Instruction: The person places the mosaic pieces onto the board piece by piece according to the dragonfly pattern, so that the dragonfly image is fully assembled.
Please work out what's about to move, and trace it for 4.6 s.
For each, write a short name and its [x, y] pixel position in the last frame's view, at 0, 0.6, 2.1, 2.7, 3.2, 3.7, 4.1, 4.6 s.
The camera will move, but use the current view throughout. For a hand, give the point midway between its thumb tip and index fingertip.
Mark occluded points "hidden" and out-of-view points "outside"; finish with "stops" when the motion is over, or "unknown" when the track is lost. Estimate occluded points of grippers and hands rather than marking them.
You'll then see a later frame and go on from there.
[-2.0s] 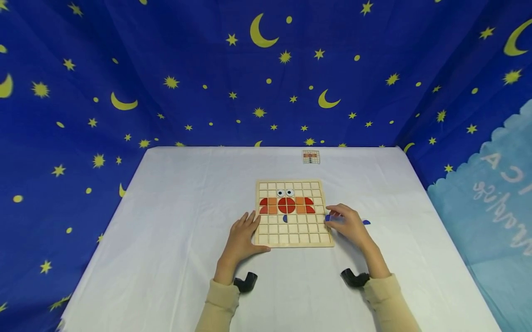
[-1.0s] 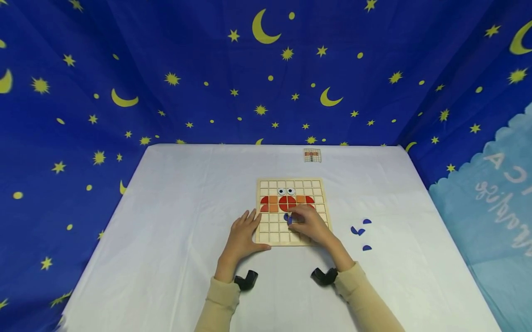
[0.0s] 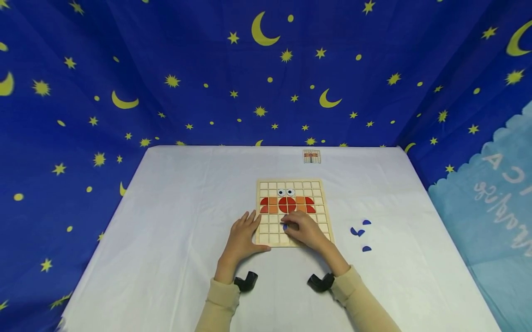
blue semicircle mosaic piece: [353, 231] [353, 231] hidden [351, 236] [350, 234] [351, 235] [348, 231] [316, 229]
right hand: [281, 226] [306, 220] [351, 229] [351, 236] [349, 233] [347, 233] [344, 230] [312, 228]

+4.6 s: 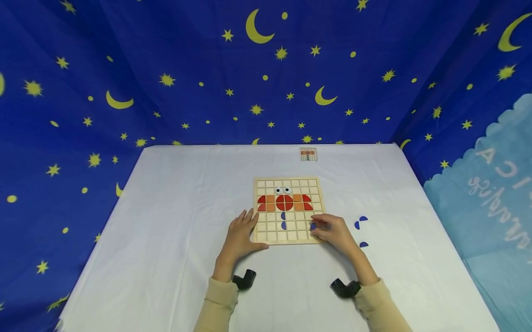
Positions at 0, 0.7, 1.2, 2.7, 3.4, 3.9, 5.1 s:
blue semicircle mosaic piece: [313, 226] [285, 235] stops
blue semicircle mosaic piece: [357, 225] [357, 225] [357, 225] [357, 223] [350, 223] [343, 222] [326, 213]
right hand: [309, 225] [280, 234] [279, 235] [351, 220] [347, 223] [344, 221] [321, 212]

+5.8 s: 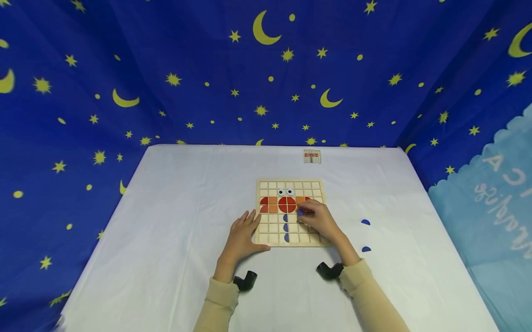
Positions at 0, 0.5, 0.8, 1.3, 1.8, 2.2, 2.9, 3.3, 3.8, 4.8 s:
blue semicircle mosaic piece: [300, 213] [293, 215] stops
blue semicircle mosaic piece: [366, 221] [366, 221] [366, 221] [366, 221] [366, 221] [366, 221] [366, 221] [357, 227] [354, 224] [337, 217]
right hand: [295, 212] [286, 215] [286, 216] [284, 218] [294, 212] [321, 208] [358, 217] [355, 216] [349, 220] [334, 214]

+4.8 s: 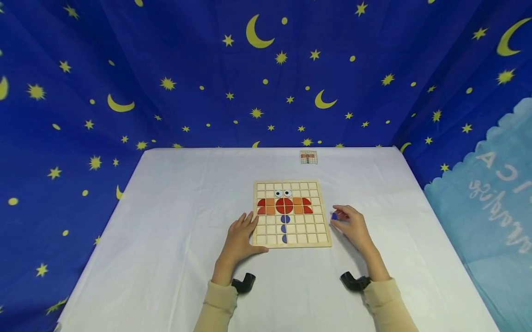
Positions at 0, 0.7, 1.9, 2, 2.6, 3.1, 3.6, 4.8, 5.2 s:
blue semicircle mosaic piece: [334, 217] [308, 215] [291, 226] stops
right hand: [330, 214] [303, 214] [285, 223] [285, 225] [285, 226] [305, 220] [330, 222] [359, 241] [358, 239]

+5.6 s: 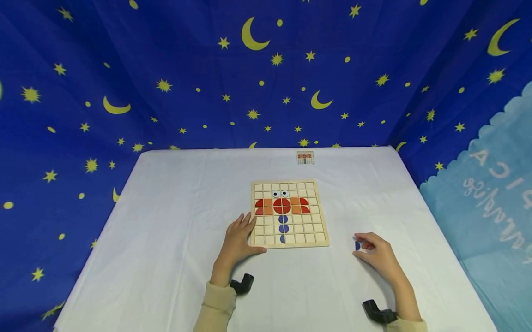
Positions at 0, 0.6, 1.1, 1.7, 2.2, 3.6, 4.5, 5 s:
blue semicircle mosaic piece: [357, 245] [355, 246] [352, 245] [336, 234] [315, 230] [288, 237] stops
right hand: [353, 245] [352, 245] [347, 244] [331, 233] [310, 230] [281, 235] stops

